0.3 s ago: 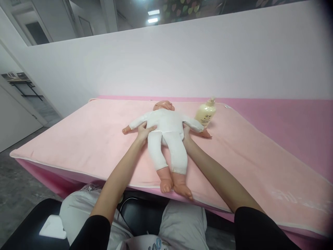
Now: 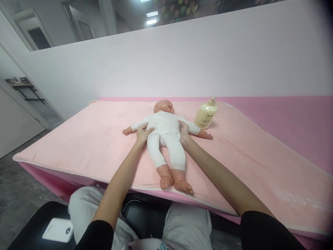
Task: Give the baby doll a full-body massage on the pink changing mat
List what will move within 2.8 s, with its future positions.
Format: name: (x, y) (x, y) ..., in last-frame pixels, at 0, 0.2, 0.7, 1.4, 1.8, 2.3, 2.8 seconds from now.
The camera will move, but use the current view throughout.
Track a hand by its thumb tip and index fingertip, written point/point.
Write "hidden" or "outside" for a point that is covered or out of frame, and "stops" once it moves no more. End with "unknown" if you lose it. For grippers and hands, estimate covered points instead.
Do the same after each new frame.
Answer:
right hand: (176, 122)/(173, 121) (171, 124)/(171, 123) (173, 125)/(173, 126) (173, 124)/(174, 126) (173, 123)/(176, 128) stops

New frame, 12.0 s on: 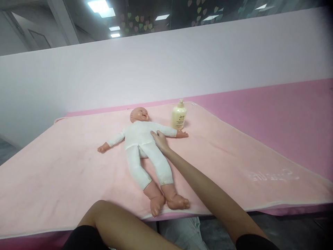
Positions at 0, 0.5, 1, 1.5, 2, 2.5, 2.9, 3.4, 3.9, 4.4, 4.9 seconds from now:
baby doll with white cloth body: (141, 140) (145, 141) (146, 144) (146, 144) (145, 145) stops

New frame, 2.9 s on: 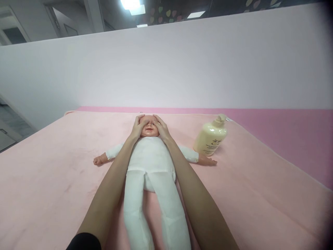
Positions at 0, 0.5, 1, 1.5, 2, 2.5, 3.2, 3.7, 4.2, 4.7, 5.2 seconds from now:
right hand: (152, 120)/(152, 115) (152, 119)/(153, 115) (155, 120)/(154, 116) (157, 122)/(154, 116) (154, 121)/(155, 117) (157, 121)/(155, 116) (156, 120)/(155, 117) (159, 124)/(155, 117) (157, 119)/(157, 117) stops

